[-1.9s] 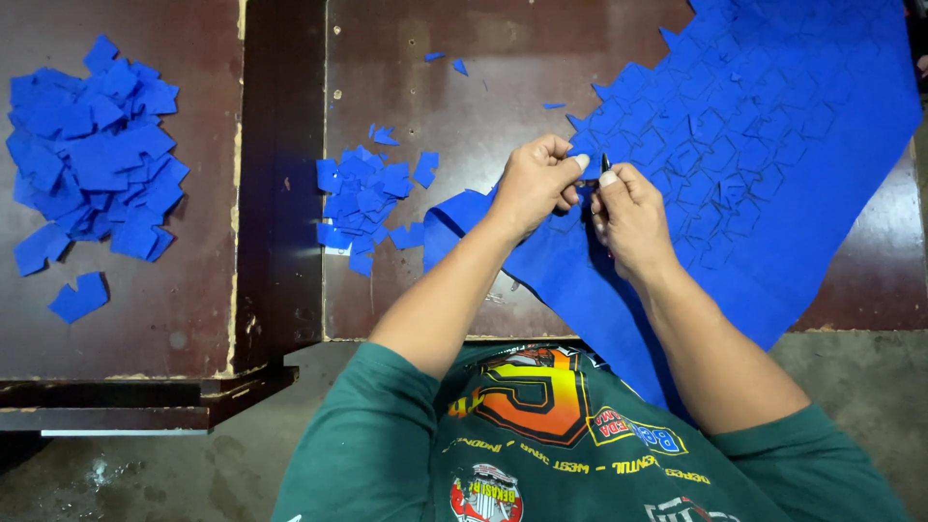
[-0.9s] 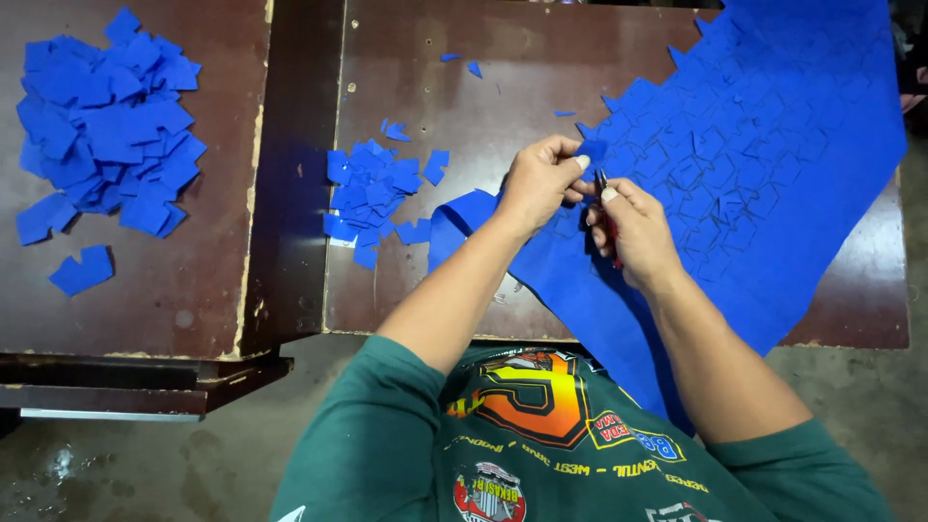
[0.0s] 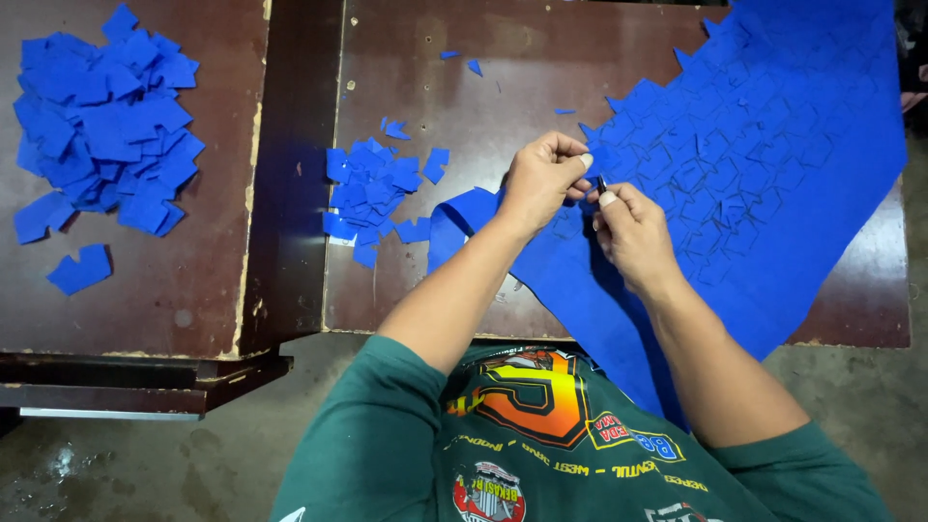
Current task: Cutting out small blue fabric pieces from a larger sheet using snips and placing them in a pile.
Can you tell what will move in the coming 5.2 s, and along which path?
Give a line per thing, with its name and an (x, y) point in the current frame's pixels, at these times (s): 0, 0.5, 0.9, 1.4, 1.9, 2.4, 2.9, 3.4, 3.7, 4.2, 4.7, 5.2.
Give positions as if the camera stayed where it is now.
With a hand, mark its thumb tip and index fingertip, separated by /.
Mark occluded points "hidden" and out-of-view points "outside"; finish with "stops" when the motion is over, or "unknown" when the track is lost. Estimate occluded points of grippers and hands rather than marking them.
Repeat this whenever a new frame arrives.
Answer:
red-handled thread snips: (605, 200) (606, 200) (607, 199) (607, 200) (608, 203) (612, 213) (611, 203) (609, 203) (609, 204) (607, 205) (622, 216) (616, 218)
left hand: (584, 161)/(587, 154) (590, 164)/(591, 158) (587, 165)/(589, 159) (590, 167)/(591, 161) (582, 169)/(585, 156) (594, 167)/(593, 164) (594, 176)/(592, 175) (596, 181)/(593, 179) (594, 182)/(594, 181) (593, 160)/(600, 165) (585, 156)/(586, 147) (583, 161)/(593, 149)
right hand: (606, 197)/(590, 199) (608, 196)/(593, 198) (607, 194)/(594, 197) (607, 195)/(593, 197) (610, 193)/(593, 195) (614, 193)/(593, 189) (614, 194)/(595, 193) (612, 195)/(596, 195) (612, 195)/(596, 196) (610, 197)/(595, 200) (626, 190)/(606, 186) (617, 196)/(602, 186)

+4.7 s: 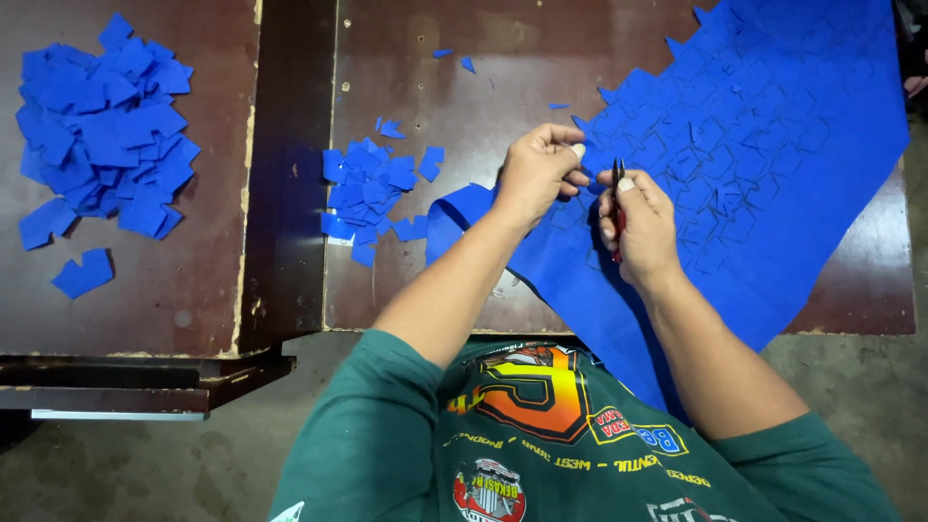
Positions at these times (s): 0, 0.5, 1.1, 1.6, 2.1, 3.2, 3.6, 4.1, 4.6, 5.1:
red-handled thread snips: (618, 207) (611, 209) (608, 193) (607, 193) (606, 190) stops
left hand: (580, 149)/(581, 140) (578, 154)/(587, 142) (588, 164)/(594, 155) (587, 160)/(594, 159) (586, 159)/(593, 162) (588, 162)/(592, 166) stops
right hand: (621, 181)/(601, 178) (612, 187)/(597, 178) (610, 186)/(594, 182) (610, 183)/(595, 184) stops

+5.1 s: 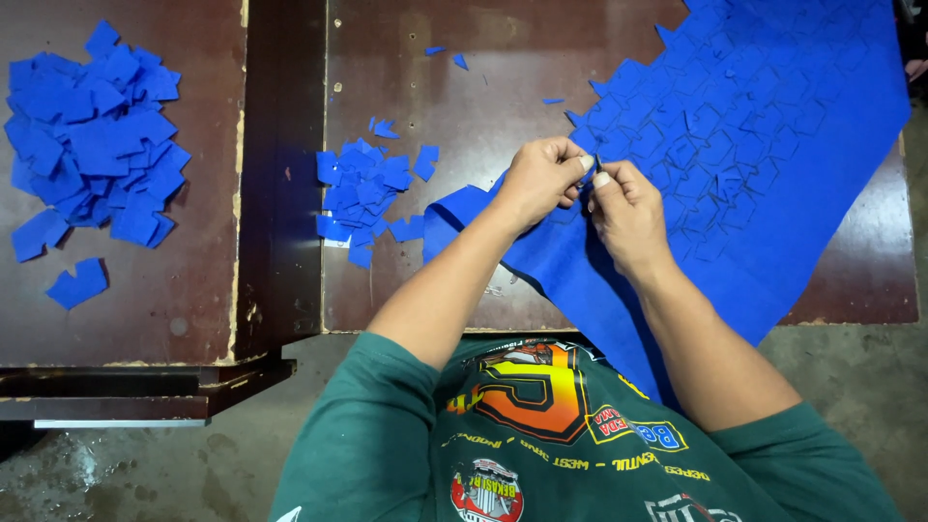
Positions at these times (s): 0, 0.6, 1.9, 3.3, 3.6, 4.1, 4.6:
red-handled thread snips: (597, 181) (633, 186) (608, 206) (604, 194) (604, 193) (607, 192) (620, 204)
left hand: (584, 164)/(590, 167) (585, 160)/(590, 147) (582, 169)/(587, 170) stops
right hand: (601, 174)/(589, 177) (605, 182)/(618, 164) (607, 187)/(588, 190) (608, 186)/(591, 189) (608, 186)/(591, 188) (610, 183)/(593, 188) (625, 172)/(605, 175)

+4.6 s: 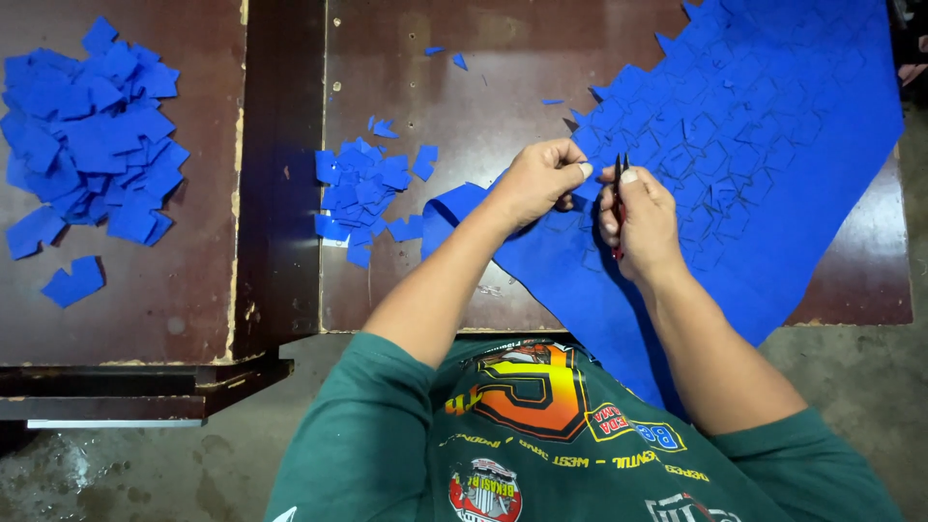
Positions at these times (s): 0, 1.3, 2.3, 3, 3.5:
large blue fabric sheet: (724, 168) (708, 185) (742, 175) (706, 154) (694, 147)
red-handled thread snips: (619, 204) (608, 197) (669, 178) hidden hidden
small blue fabric piece: (589, 184) (441, 133) (440, 141) stops
left hand: (583, 175)/(588, 173) (431, 147)/(429, 122) (533, 225)/(536, 181) (612, 228)/(610, 173) (591, 242)/(593, 178)
right hand: (624, 173)/(604, 175) (612, 186)/(590, 179) (666, 190)/(681, 163) (690, 177)/(698, 176) (685, 167)/(690, 139)

